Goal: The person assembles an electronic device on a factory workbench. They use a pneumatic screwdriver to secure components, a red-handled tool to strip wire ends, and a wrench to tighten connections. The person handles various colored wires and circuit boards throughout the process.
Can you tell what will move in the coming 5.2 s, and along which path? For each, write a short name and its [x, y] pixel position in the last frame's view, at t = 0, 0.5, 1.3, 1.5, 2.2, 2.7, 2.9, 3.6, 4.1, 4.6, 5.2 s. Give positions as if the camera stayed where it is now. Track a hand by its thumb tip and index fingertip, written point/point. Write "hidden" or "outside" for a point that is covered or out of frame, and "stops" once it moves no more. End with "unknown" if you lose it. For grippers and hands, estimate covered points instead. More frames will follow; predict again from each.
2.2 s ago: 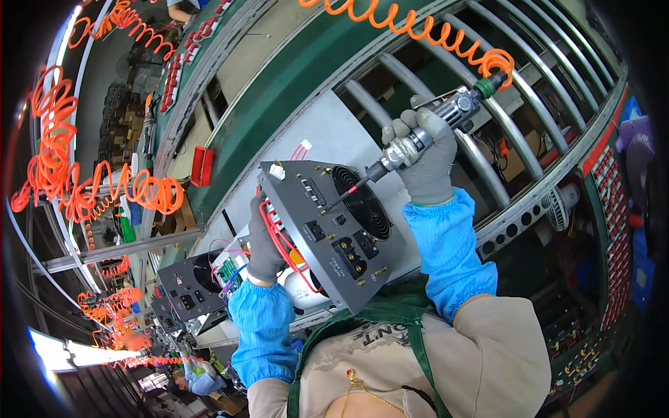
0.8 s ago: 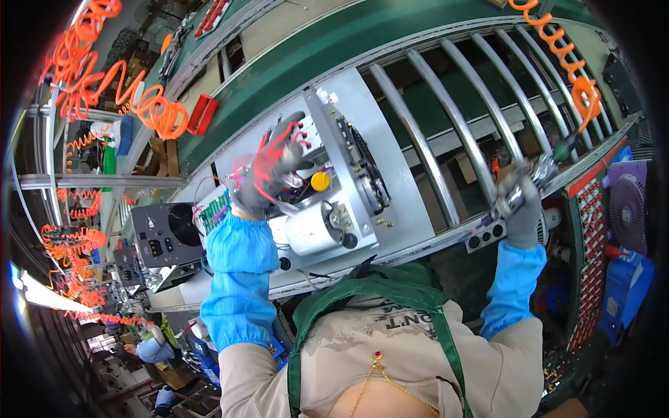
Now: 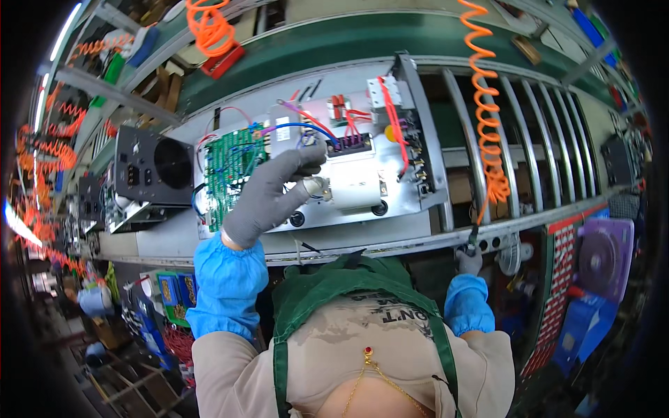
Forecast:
steel combination wrench: hidden hidden [234, 339] [234, 339] [234, 339] [232, 338] [235, 341] hidden hidden [196, 374] [227, 316]
red wire with ring terminals: hidden hidden hidden hidden hidden hidden hidden hidden hidden [201, 364] [265, 209]
small brass bolt: hidden hidden hidden hidden hidden [202, 281] [193, 290] [212, 281] [216, 281] hidden hidden
left hand: [314, 185]/[321, 156] [317, 219]/[315, 202] [225, 306]/[226, 304] [229, 314]/[231, 311] [239, 341]/[235, 343] [240, 343]/[234, 346] [240, 346]/[237, 346] [242, 356]/[247, 359] [245, 347]/[251, 351] [199, 359]/[199, 358] [268, 238]/[270, 228]
right hand: [457, 254]/[465, 245] [459, 249]/[462, 242] [257, 269]/[248, 267] [215, 280]/[213, 282] [215, 285]/[217, 282] [201, 282]/[202, 282] [190, 283]/[192, 287] [209, 278]/[211, 281] [211, 276]/[214, 277] [186, 272]/[198, 278] [285, 196]/[280, 195]

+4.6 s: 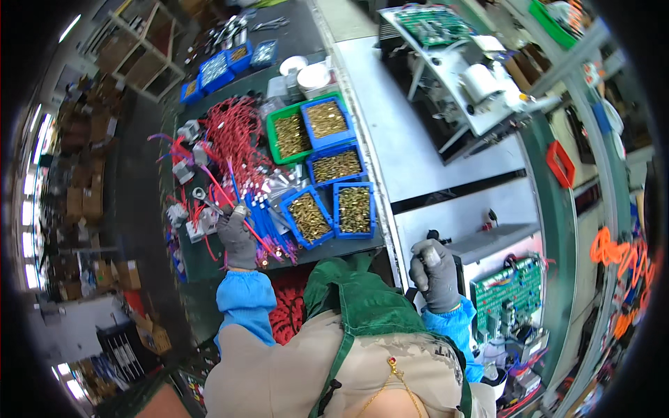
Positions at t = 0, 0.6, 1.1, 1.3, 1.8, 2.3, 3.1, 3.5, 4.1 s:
steel combination wrench: [214, 206] [392, 326] [512, 374] [507, 373] [491, 375] [482, 379] hidden hidden [490, 390]
red wire with ring terminals: [236, 212] [501, 361] [505, 380] [501, 377] [489, 377] [483, 379] [565, 325] [533, 364] [495, 387]
blue wire with ring terminals: hidden [503, 376] [501, 389] [497, 387] [482, 386] [482, 394] [458, 417] outside hidden
small brass bolt: hidden hidden [491, 395] [491, 397] [489, 401] [492, 402] [480, 407] [479, 408] hidden
left hand: [242, 208]/[243, 206] [485, 371]/[489, 366] [495, 390]/[493, 383] [492, 389]/[488, 382] [476, 387]/[476, 378] [468, 387]/[471, 378] [563, 339]/[556, 335] [516, 370]/[523, 371] [494, 384]/[497, 384]
right hand: [429, 250]/[412, 251] [510, 382]/[507, 366] [498, 400]/[495, 387] [496, 402]/[497, 388] [489, 402]/[494, 395] [488, 407]/[494, 399] [477, 411]/[484, 406] [474, 412]/[482, 407] [472, 401]/[480, 400]

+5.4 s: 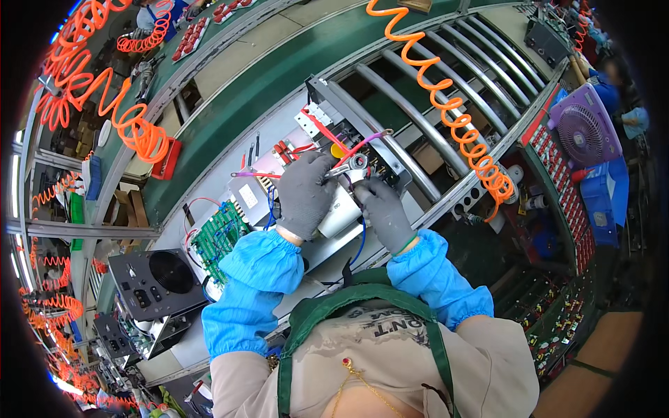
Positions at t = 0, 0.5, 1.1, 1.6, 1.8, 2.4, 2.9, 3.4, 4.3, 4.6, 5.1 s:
steel combination wrench: [340, 170] [341, 167] [343, 165] [346, 164] [347, 162] [280, 200] [254, 219] hidden hidden hidden hidden
red wire with ring terminals: [334, 167] [336, 165] [337, 163] [341, 160] [342, 159] [270, 200] [257, 219] [316, 282] [278, 346] [296, 369] [255, 299]
small brass bolt: hidden hidden hidden hidden hidden hidden [279, 139] hidden hidden hidden [238, 167]
left hand: [331, 177]/[330, 163] [332, 175]/[332, 161] [334, 175]/[333, 160] [335, 175]/[335, 158] [335, 173]/[335, 156] [284, 202]/[285, 184] [263, 220]/[263, 199] [262, 236]/[277, 220] [249, 340]/[245, 332] [264, 377]/[266, 373] [262, 313]/[250, 294]
right hand: [358, 192]/[353, 192] [356, 184]/[353, 187] [359, 184]/[358, 186] [361, 183]/[359, 190] [360, 179]/[358, 184] [346, 169]/[327, 163] [282, 152]/[267, 144] [273, 215]/[240, 224] [201, 280]/[184, 266] [202, 169]/[193, 165] [240, 160]/[237, 160]

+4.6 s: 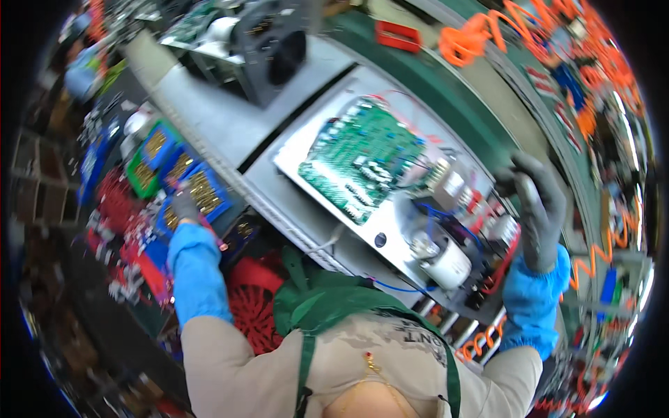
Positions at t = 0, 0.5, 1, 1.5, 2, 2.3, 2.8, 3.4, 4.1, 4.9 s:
red wire with ring terminals: [201, 219] [356, 208] [441, 241] [445, 240] [443, 231] [431, 224] [407, 245] [411, 247] [410, 253] [409, 260]
small brass bolt: hidden [481, 175] [454, 226] [450, 225] [446, 225] hidden hidden hidden hidden hidden
left hand: [181, 185]/[186, 186] [346, 223]/[355, 198] [445, 251]/[446, 233] [427, 245]/[449, 231] [427, 245]/[452, 215] [422, 230]/[434, 215] [399, 251]/[409, 239] [410, 252]/[416, 240] [417, 249]/[414, 243] [421, 241]/[418, 241]
right hand: [523, 180]/[513, 156] [491, 181]/[485, 172] [468, 228]/[461, 216] [463, 240]/[457, 232] [453, 234]/[450, 220] [471, 191]/[476, 177] [443, 239]/[442, 236] [443, 235]/[438, 232] stops

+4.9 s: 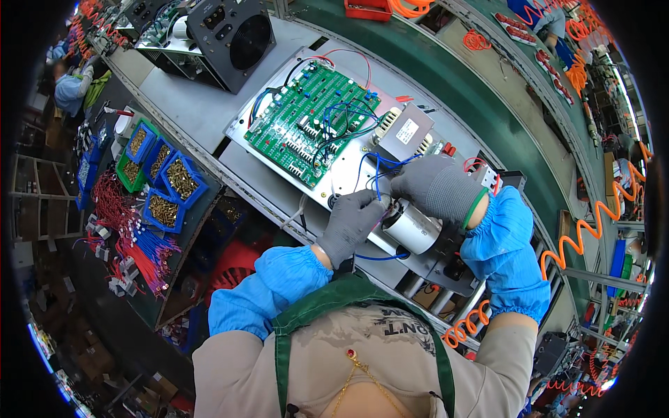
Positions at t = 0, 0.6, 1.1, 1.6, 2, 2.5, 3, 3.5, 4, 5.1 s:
red wire with ring terminals: [376, 225] [374, 226] [365, 243] [362, 240] [361, 240] [396, 192] [407, 179] stops
black pneumatic ratchet driver: hidden hidden hidden hidden outside outside outside outside outside [362, 190]
left hand: [386, 201]/[386, 203] [385, 205]/[385, 205] [385, 203]/[385, 185] [379, 202]/[378, 189] [384, 207]/[389, 191] [382, 213]/[393, 202] [380, 211]/[391, 203] [380, 211]/[392, 205] [386, 221]/[399, 204] [378, 223]/[379, 210]
right hand: [408, 192]/[402, 193] [410, 193]/[402, 193] [408, 193]/[401, 193] [406, 193]/[402, 193] [403, 198]/[392, 194] outside outside outside outside [380, 171]/[377, 129]

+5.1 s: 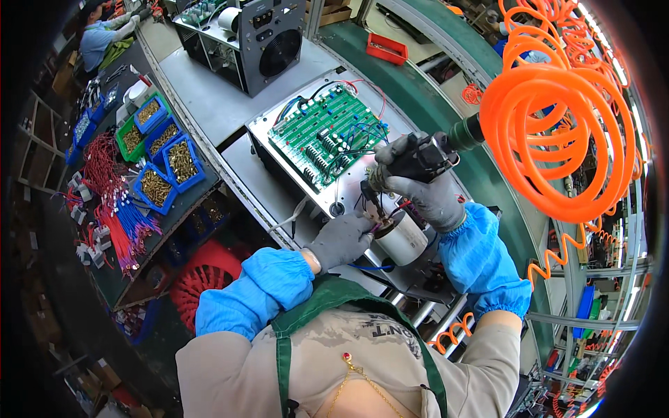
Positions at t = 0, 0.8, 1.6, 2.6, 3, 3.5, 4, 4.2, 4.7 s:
steel combination wrench: hidden hidden hidden [317, 74] [362, 14] [393, 63] [430, 143] [403, 192] [468, 269]
black pneumatic ratchet driver: [418, 162] [405, 165] [409, 168] [491, 138] [450, 75] [477, 49] [474, 37] stops
left hand: [369, 238]/[370, 227] [371, 238]/[378, 225] [367, 239]/[372, 226] [395, 142]/[411, 111] [413, 54]/[431, 43] [321, 3]/outside [415, 39]/[422, 15] [470, 115]/[486, 108] [438, 274]/[431, 287]
right hand: [390, 184]/[394, 149] [375, 181]/[382, 159] [376, 180]/[382, 167] [504, 158]/[481, 114] [494, 112]/[460, 81] [473, 56]/[473, 51] [417, 143]/[421, 100] [408, 225]/[406, 188] [462, 277]/[458, 259]

